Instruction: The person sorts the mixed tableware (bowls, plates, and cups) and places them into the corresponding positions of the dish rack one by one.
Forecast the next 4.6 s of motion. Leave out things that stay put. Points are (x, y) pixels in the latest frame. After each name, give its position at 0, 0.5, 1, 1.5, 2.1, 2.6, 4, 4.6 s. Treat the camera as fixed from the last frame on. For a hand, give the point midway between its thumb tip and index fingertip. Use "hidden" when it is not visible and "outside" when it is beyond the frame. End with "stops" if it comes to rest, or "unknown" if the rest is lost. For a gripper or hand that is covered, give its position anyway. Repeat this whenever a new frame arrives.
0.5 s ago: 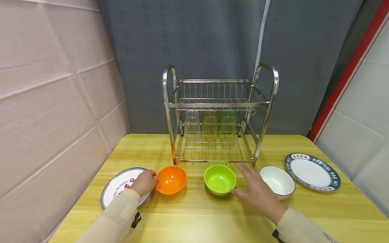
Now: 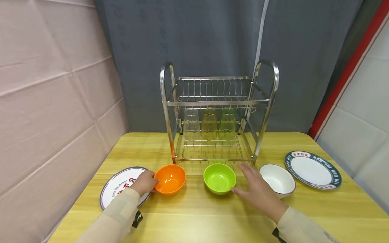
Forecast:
orange bowl: (170, 180) (171, 180) (172, 181) (177, 181) (183, 179) (187, 177) (190, 171) (189, 168)
left hand: (157, 183) (157, 184) (158, 184) (163, 183) (169, 180) (173, 179) (177, 172) (177, 169)
right hand: (236, 178) (234, 178) (230, 179) (221, 180) (206, 183) (194, 190) (188, 192) (190, 189)

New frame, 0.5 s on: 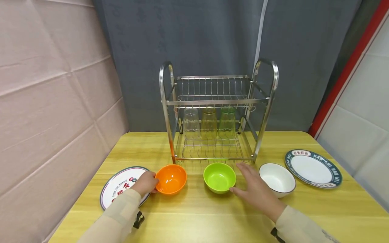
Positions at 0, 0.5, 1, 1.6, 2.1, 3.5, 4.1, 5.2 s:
orange bowl: (171, 180) (172, 181) (177, 181) (183, 179) (187, 176) (190, 170) (189, 168) (190, 160)
left hand: (157, 184) (158, 184) (163, 183) (169, 180) (173, 178) (177, 172) (177, 169) (178, 159)
right hand: (234, 177) (230, 178) (221, 179) (206, 183) (194, 189) (188, 192) (190, 189) (188, 180)

